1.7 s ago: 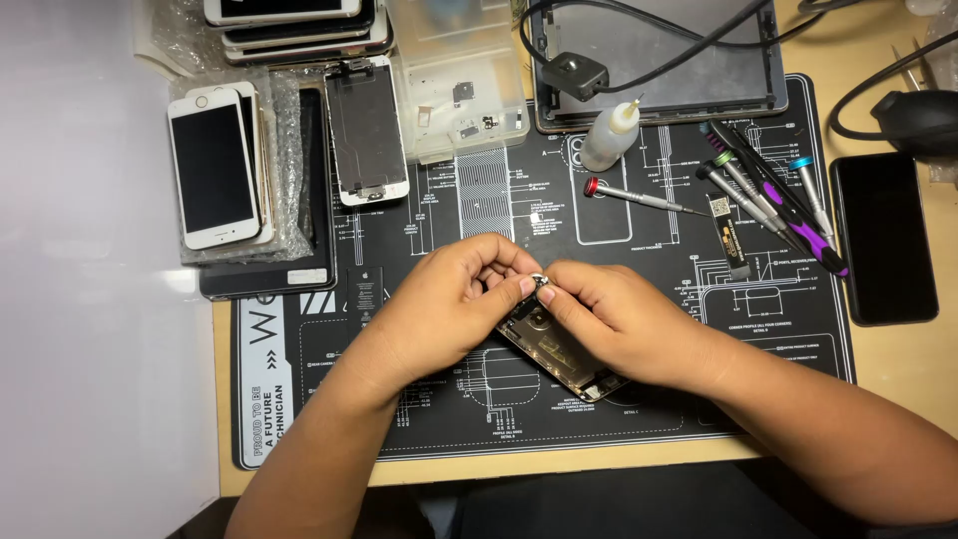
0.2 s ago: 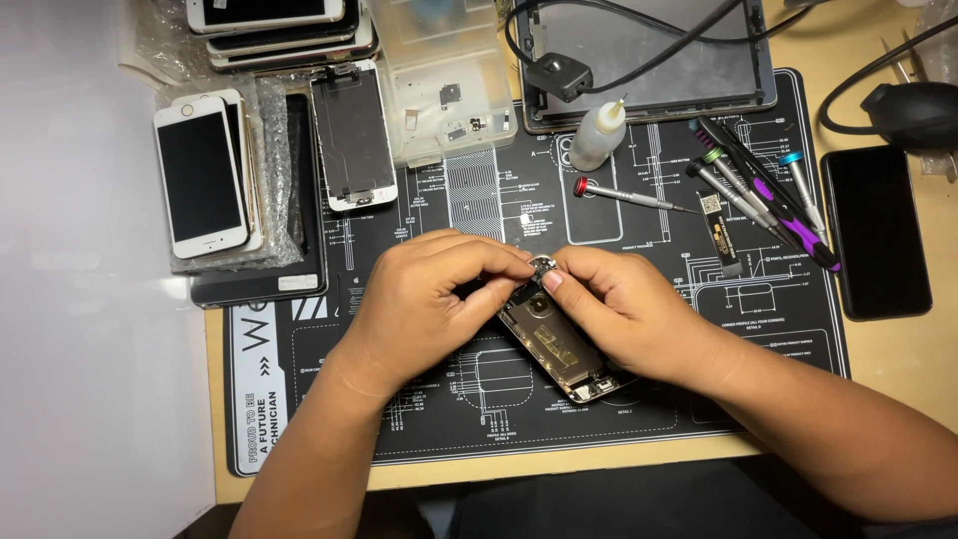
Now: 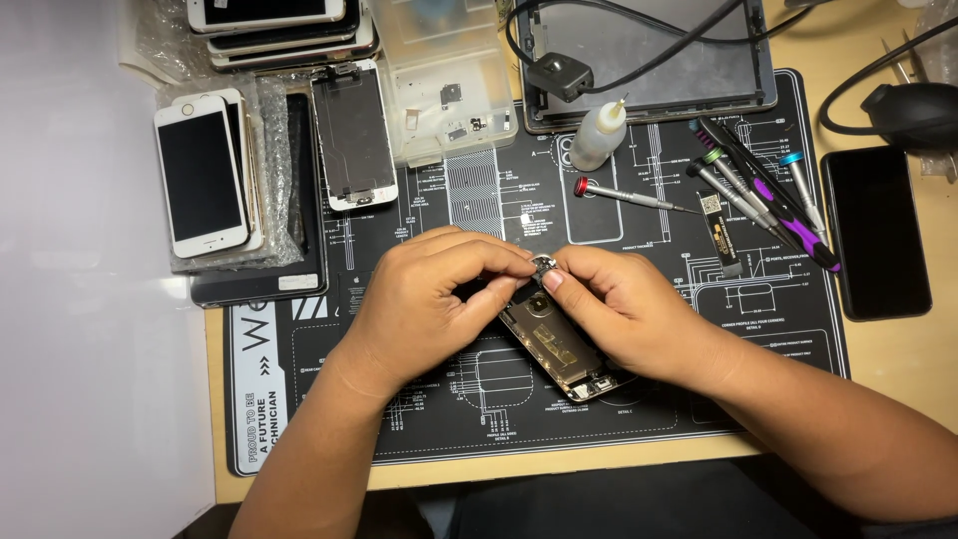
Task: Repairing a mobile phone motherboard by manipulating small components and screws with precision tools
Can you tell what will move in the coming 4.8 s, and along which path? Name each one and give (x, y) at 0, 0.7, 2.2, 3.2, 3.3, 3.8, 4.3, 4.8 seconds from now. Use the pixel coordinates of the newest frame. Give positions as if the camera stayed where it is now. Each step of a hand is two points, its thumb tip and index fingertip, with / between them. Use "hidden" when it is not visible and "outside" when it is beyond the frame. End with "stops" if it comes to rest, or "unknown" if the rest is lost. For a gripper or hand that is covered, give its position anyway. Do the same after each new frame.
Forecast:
opened phone chassis: (554, 335) (557, 329) (556, 346) (564, 338) (565, 336) (562, 320) stops
left hand: (521, 270)/(531, 272) (538, 270)/(542, 259) (516, 288)/(517, 276) (507, 309)/(516, 291) (499, 310)/(511, 293) (478, 296)/(509, 289) (488, 280)/(498, 276) (520, 235)/(516, 215)
right hand: (554, 272)/(557, 306) (559, 262)/(556, 298) (539, 298)/(531, 314) (541, 322)/(526, 291) (541, 350)/(531, 293) (557, 362)/(532, 273) stops

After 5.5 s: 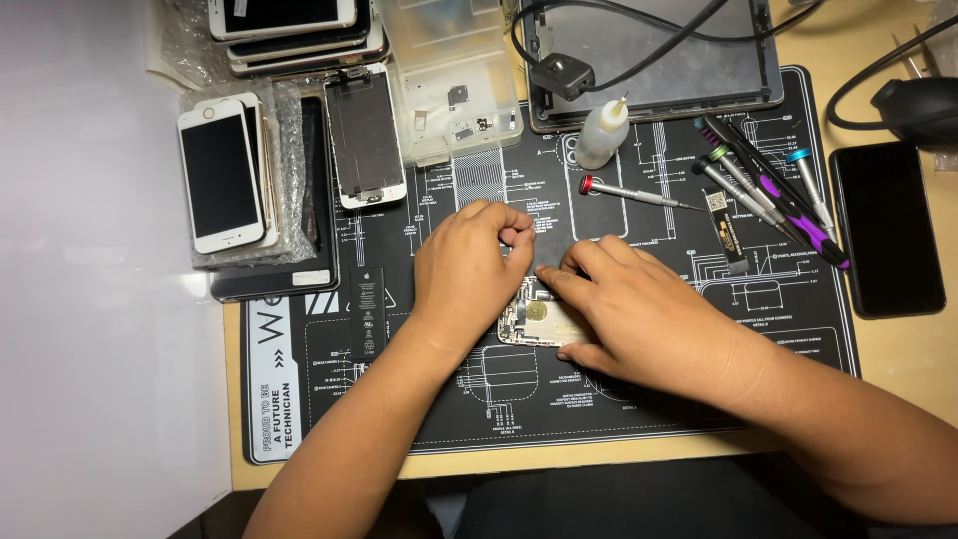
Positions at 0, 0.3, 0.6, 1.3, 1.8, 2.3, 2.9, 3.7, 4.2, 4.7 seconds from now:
opened phone chassis: (569, 313) (569, 311) (565, 305) (547, 328) stops
tiny silver metal bracket: (531, 229) (499, 241) (500, 251) (514, 256) (533, 269) (543, 256) hidden hidden hidden hidden
left hand: (521, 236)/(526, 232) (492, 249)/(492, 248) (491, 259)/(499, 250) (505, 264)/(507, 252) (526, 283)/(528, 271) (534, 257)/(538, 250) (516, 267)/(519, 266) (520, 273)/(523, 267) (509, 253)/(515, 246) (521, 269)/(517, 265)
right hand: (562, 360)/(540, 272) (561, 353)/(543, 269) (554, 342)/(564, 263) (561, 305)/(556, 277) (540, 270)/(538, 268) (550, 248)/(545, 259) (562, 238)/(553, 243) (552, 284)/(544, 270) (553, 283)/(545, 269) (549, 292)/(544, 274)

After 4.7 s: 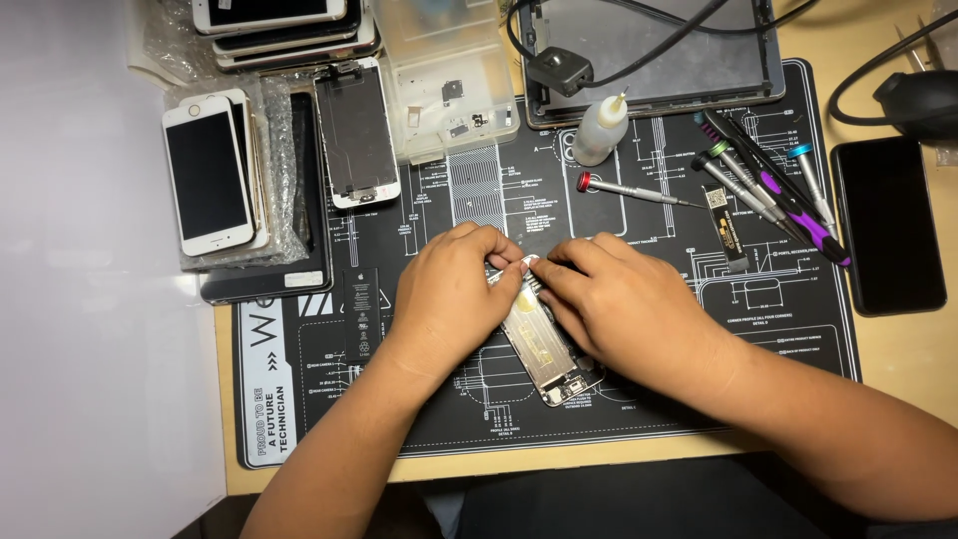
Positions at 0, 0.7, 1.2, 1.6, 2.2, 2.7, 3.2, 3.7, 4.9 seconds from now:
opened phone chassis: (546, 329) (546, 325) (551, 318) (555, 312) (556, 313) (555, 312) (554, 312) (554, 310) (544, 323)
left hand: (517, 269)/(513, 265) (502, 272)/(513, 260) (504, 278)/(498, 275) (498, 282)/(512, 281) (486, 288)/(500, 304) (487, 292)/(500, 294) (486, 288)/(501, 295) (495, 288)/(500, 291) (551, 272)/(532, 254)
right hand: (546, 292)/(541, 274) (536, 368)/(548, 261) (562, 348)/(536, 265) (568, 344)/(531, 271) (569, 346)/(521, 272) (568, 344)/(516, 272) (567, 348)/(515, 274) (567, 344)/(515, 274) (580, 257)/(581, 293)

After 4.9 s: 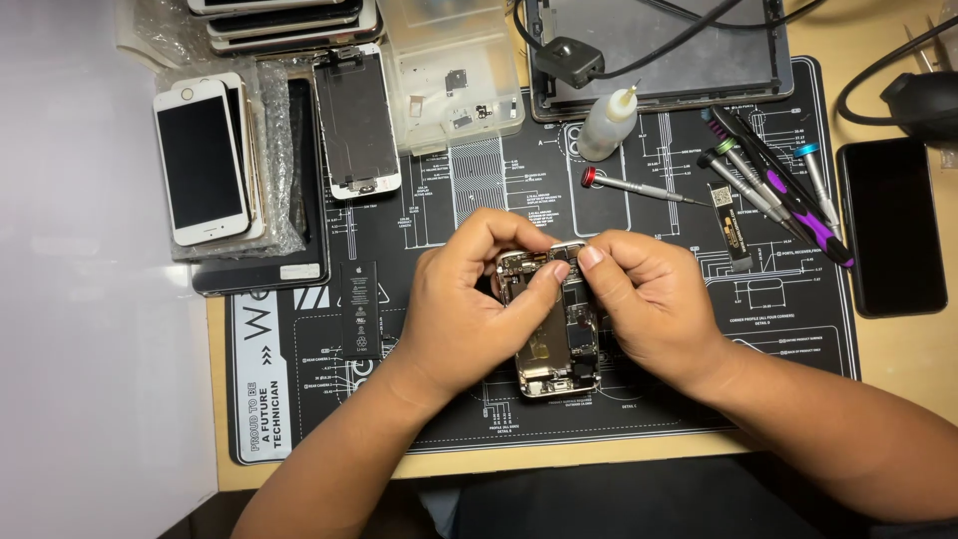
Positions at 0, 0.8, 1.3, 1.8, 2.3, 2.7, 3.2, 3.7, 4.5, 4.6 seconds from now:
opened phone chassis: (549, 320) (540, 311) (538, 314) (540, 306) (528, 294) (512, 290) (500, 318) (486, 327) stops
red-capped precision screwdriver: (638, 189) (638, 189) (638, 189) (638, 189) (638, 189) (638, 189) (633, 191) (608, 201) (596, 173) (596, 173)
left hand: (559, 268)/(540, 249) (567, 260)/(562, 229) (566, 266)/(569, 251) (579, 269)/(571, 243) (567, 260)/(565, 248) (551, 251)/(542, 243) (557, 292)/(527, 259) (547, 305)/(527, 299) (545, 313)/(525, 301) (545, 314)/(525, 302)
right hand: (587, 253)/(587, 290) (587, 258)/(565, 274) (586, 264)/(577, 292) (589, 264)/(567, 269) (586, 267)/(555, 258) (576, 257)/(564, 278) (622, 205)/(624, 188) (600, 211)/(605, 182) (590, 174)/(584, 169) (590, 172)/(584, 168)

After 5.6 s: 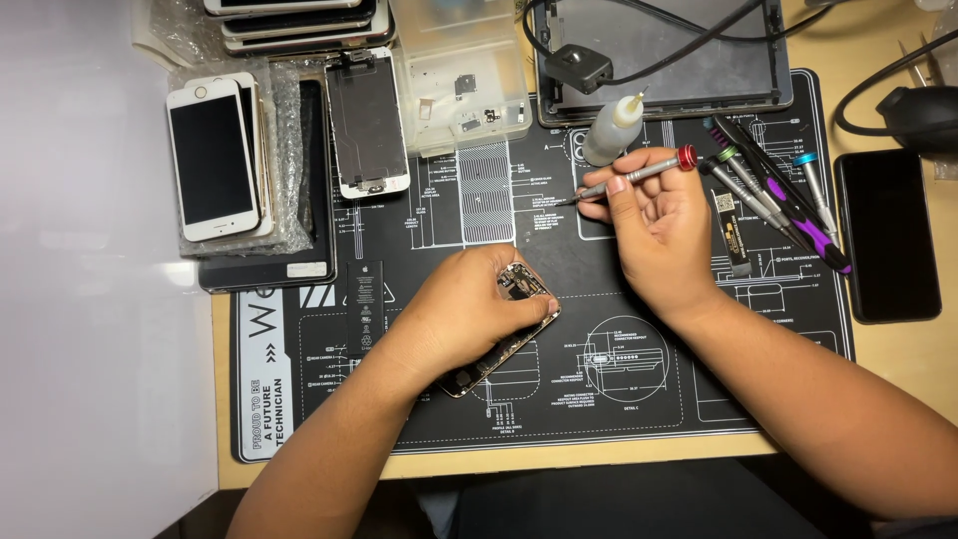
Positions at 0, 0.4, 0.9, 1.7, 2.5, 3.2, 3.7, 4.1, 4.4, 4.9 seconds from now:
red-capped precision screwdriver: (627, 180) (628, 176) (629, 176) (623, 264) (583, 282) (569, 310) (572, 311) (572, 308) (572, 306) (565, 311)
left hand: (547, 317)/(530, 303) (547, 316)/(528, 302) (546, 309)/(528, 298) (535, 253)/(521, 256) (537, 255)/(518, 257) (539, 271)/(519, 272) (538, 265)/(517, 266) stops
right hand: (619, 180)/(623, 165) (621, 176)/(624, 162) (622, 174)/(625, 161) (602, 272)/(689, 258) (563, 288)/(603, 280) (570, 326)/(568, 315) (559, 319)/(571, 345) (564, 315)/(575, 344) (562, 314)/(574, 339) (562, 315)/(554, 344)

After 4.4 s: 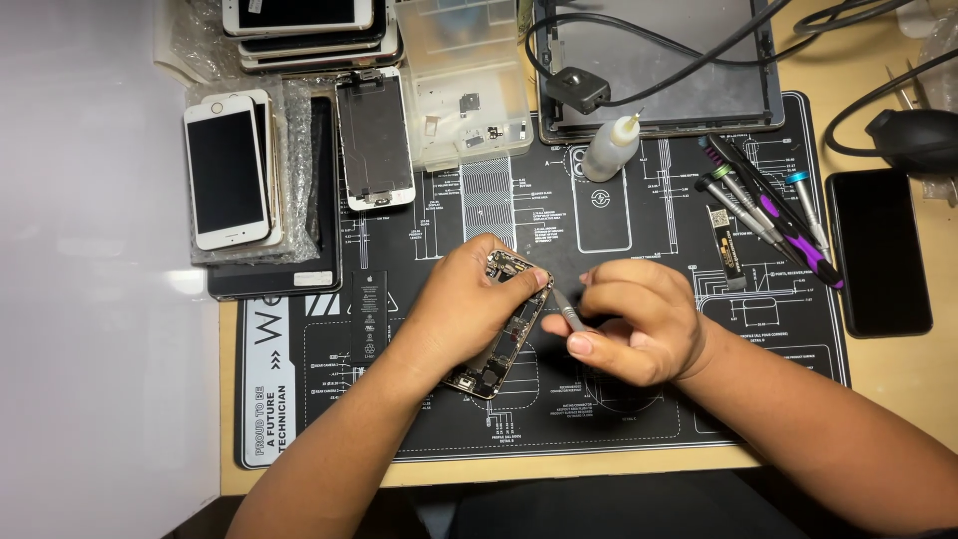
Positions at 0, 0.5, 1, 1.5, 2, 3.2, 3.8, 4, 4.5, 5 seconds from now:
red-capped precision screwdriver: (570, 316) (564, 320) (630, 222) (605, 189) (596, 192) (624, 192) (623, 191) (623, 189) (639, 205) (616, 265)
left hand: (535, 277)/(518, 278) (536, 272)/(518, 274) (542, 299)/(525, 292) (545, 306)/(530, 299) (545, 306)/(528, 299) (544, 307)/(529, 300) (546, 311)/(531, 301) (546, 312)/(531, 302) (544, 313)/(528, 297) (539, 311)/(528, 289)
right hand: (561, 324)/(572, 348) (561, 325)/(553, 352) (602, 220)/(644, 172) (598, 189)/(603, 178) (586, 195)/(590, 182) (610, 189)/(671, 134) (608, 188)/(672, 133) (609, 187)/(673, 132) (618, 206)/(706, 148) (592, 273)/(682, 235)

